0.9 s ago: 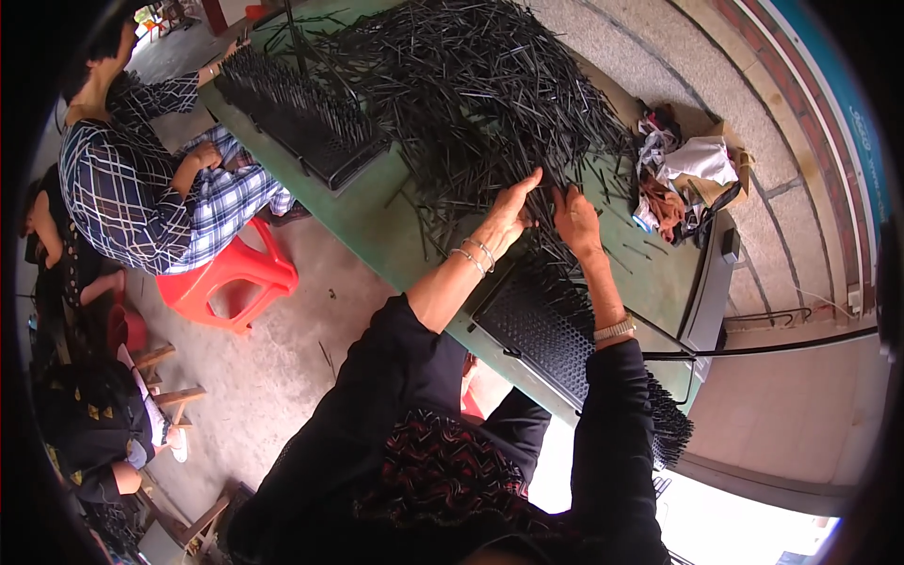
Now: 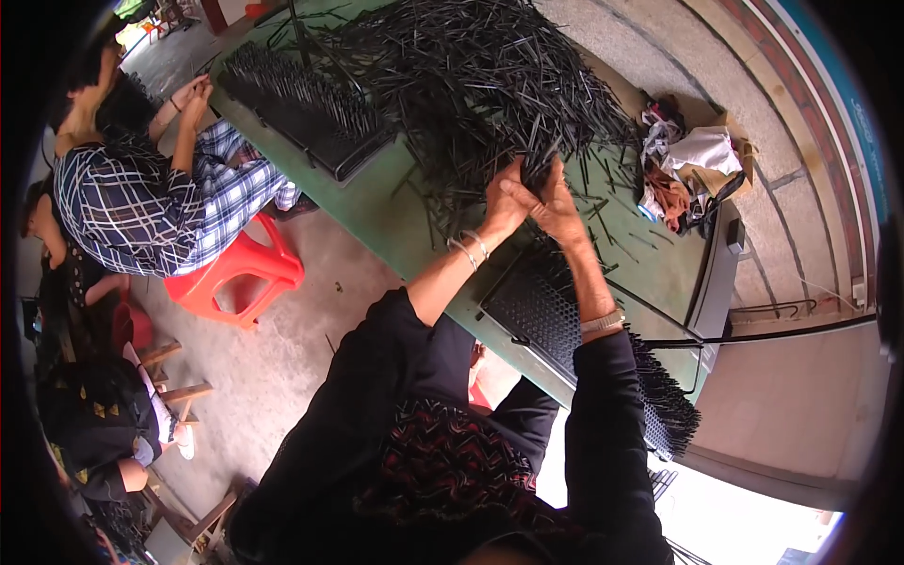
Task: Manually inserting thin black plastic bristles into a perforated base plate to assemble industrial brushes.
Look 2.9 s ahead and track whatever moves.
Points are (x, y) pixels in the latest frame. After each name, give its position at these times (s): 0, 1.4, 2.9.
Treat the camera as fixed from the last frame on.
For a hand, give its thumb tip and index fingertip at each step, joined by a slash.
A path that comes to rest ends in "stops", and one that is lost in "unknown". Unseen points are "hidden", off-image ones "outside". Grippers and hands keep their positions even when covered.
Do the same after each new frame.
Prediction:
bunch of thin black plastic bristles: (534, 171) (522, 198) (465, 207)
left hand: (541, 184)/(535, 155) (525, 167)/(534, 175) (487, 220)/(483, 209)
right hand: (505, 185)/(538, 147) (569, 143)/(560, 155) (513, 226)/(517, 227)

